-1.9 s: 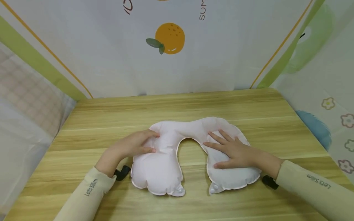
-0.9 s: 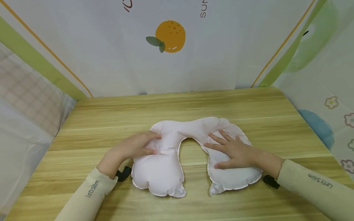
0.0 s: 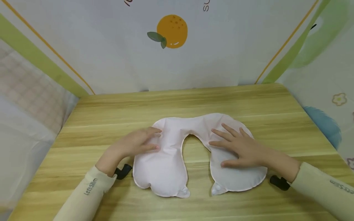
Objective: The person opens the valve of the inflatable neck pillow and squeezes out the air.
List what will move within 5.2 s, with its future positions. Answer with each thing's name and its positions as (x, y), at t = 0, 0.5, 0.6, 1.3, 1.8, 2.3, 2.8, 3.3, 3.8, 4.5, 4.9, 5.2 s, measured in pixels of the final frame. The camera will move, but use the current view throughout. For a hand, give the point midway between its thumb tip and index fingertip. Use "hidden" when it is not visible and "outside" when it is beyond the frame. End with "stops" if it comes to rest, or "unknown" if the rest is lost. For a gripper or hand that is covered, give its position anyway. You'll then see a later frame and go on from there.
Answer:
right hand: (213, 155) (220, 165) stops

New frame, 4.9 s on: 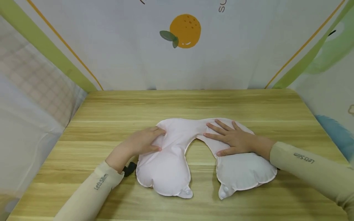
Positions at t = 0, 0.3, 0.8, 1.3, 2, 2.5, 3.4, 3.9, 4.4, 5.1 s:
left hand: (160, 141) (159, 139) (192, 141) (225, 151) (226, 153) (223, 153) (218, 152) (230, 152) (220, 153) (229, 150)
right hand: (209, 144) (218, 140) (246, 155) (235, 168) (233, 163) (234, 161) (244, 158) (238, 143) stops

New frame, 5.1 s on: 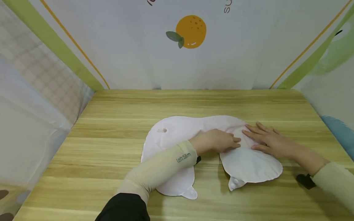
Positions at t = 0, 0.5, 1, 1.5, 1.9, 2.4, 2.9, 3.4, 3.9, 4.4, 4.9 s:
left hand: (233, 149) (228, 148) (222, 145) (215, 142) (221, 144) (213, 142) (225, 147) (217, 150) (222, 144) (214, 148) (211, 148)
right hand: (244, 140) (237, 139) (239, 138) (240, 136) (229, 137) (233, 135) (234, 133) (237, 133) (232, 133) (233, 132) (232, 128)

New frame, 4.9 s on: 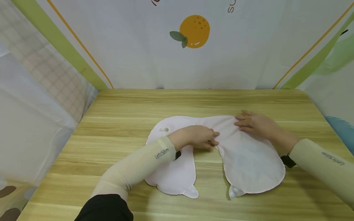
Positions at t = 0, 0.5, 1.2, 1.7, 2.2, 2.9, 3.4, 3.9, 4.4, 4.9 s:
left hand: (214, 147) (212, 147) (208, 144) (211, 140) (204, 141) (197, 141) (196, 141) (211, 135) (210, 137) (202, 135)
right hand: (234, 127) (227, 133) (226, 132) (222, 131) (221, 129) (220, 129) (219, 129) (224, 130) (225, 138) (221, 137)

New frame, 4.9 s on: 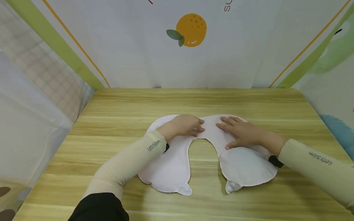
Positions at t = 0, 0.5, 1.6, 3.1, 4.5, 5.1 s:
left hand: (199, 134) (203, 133) (192, 134) (202, 139) (191, 136) (188, 133)
right hand: (218, 136) (225, 137) (217, 137) (212, 137) (209, 134) (205, 132)

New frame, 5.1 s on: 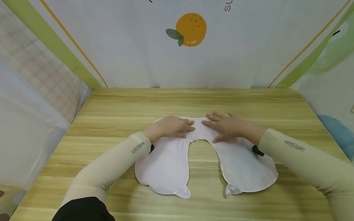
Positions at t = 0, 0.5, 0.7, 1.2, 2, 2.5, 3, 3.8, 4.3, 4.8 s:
left hand: (188, 133) (182, 135) (179, 134) (174, 134) (167, 133) (166, 133) (177, 137) (163, 137) (158, 138) (154, 139)

